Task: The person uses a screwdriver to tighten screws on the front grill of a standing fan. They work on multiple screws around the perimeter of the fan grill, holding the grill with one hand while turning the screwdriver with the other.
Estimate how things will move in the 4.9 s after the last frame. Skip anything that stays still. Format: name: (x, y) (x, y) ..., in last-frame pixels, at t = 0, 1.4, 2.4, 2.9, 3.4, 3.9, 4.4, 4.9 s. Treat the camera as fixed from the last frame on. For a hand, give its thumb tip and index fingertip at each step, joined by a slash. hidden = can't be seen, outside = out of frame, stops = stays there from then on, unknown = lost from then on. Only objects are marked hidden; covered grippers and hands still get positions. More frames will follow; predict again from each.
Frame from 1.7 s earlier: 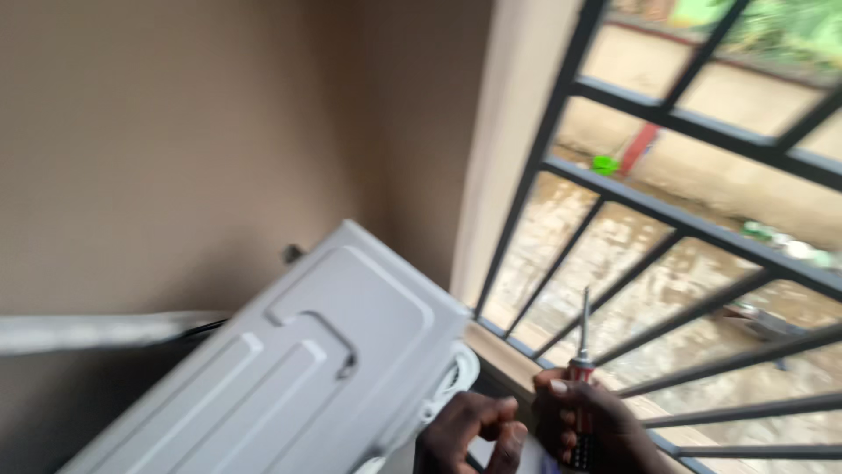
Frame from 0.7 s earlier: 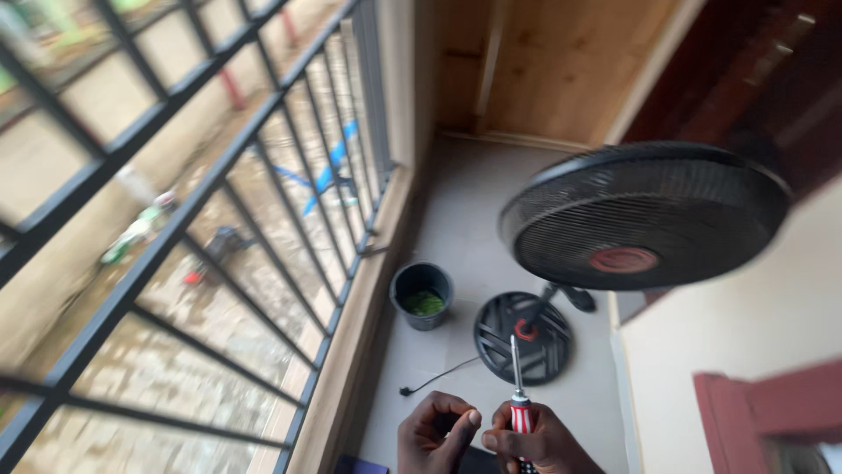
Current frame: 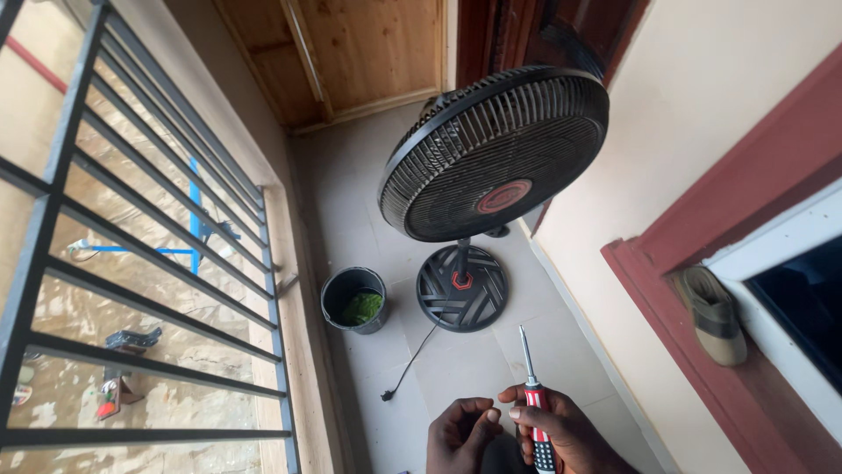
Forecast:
red and white screwdriver: (535, 399) (640, 280) (627, 99) (602, 148) (606, 182) (571, 262) (581, 232) (574, 241)
black standing fan: (493, 165) (493, 165) (503, 151) (484, 149) (479, 145) (485, 125) (471, 138) (480, 134)
left hand: (492, 413)/(491, 407) (591, 201)/(578, 175) (459, 176)/(435, 102) (400, 134)/(406, 60) (385, 133)/(393, 61) (433, 147)/(414, 56) (525, 173)/(566, 96) (535, 161)/(568, 95)
right hand: (515, 412)/(504, 401) (637, 273)/(611, 269) (597, 136)/(605, 80) (554, 169)/(598, 118) (554, 194)/(604, 161) (573, 262)/(567, 261) (584, 238)/(570, 232) (576, 246)/(562, 247)

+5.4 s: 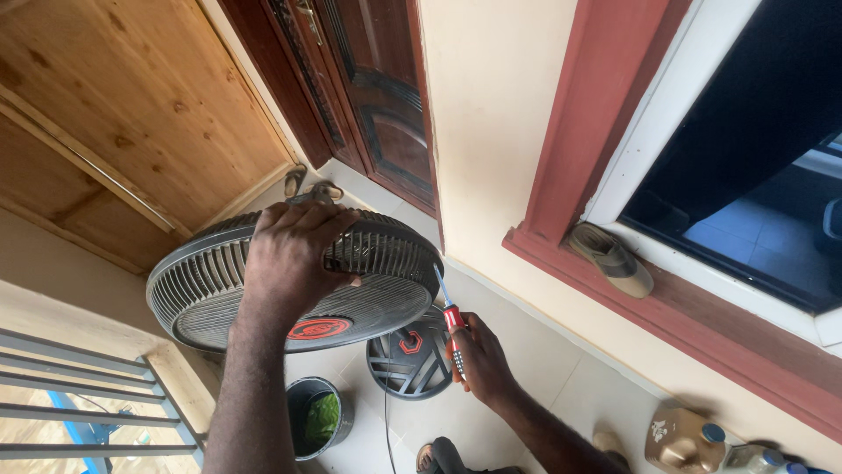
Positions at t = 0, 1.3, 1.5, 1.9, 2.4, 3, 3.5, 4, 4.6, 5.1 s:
right hand: (456, 327)/(449, 332) (453, 323)/(448, 320) (452, 324)/(447, 321) (453, 322)/(449, 321) (455, 317)/(450, 314) (452, 323)/(448, 319) (453, 323)/(449, 323) (454, 319)/(444, 319) (461, 315)/(450, 304) (475, 310)/(457, 300)

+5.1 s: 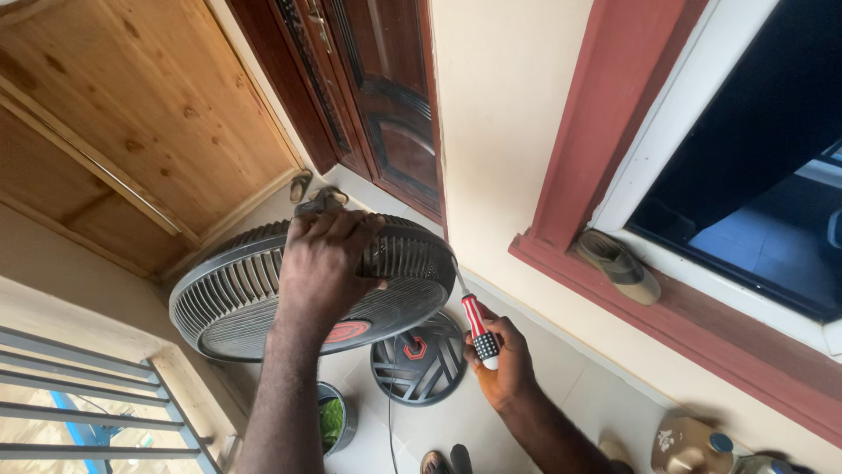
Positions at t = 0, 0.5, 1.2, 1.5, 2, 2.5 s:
right hand: (489, 318)/(470, 308) (475, 322)/(468, 311) (480, 325)/(464, 318) (484, 324)/(465, 327) (471, 324)/(449, 331) (466, 329)/(464, 324)

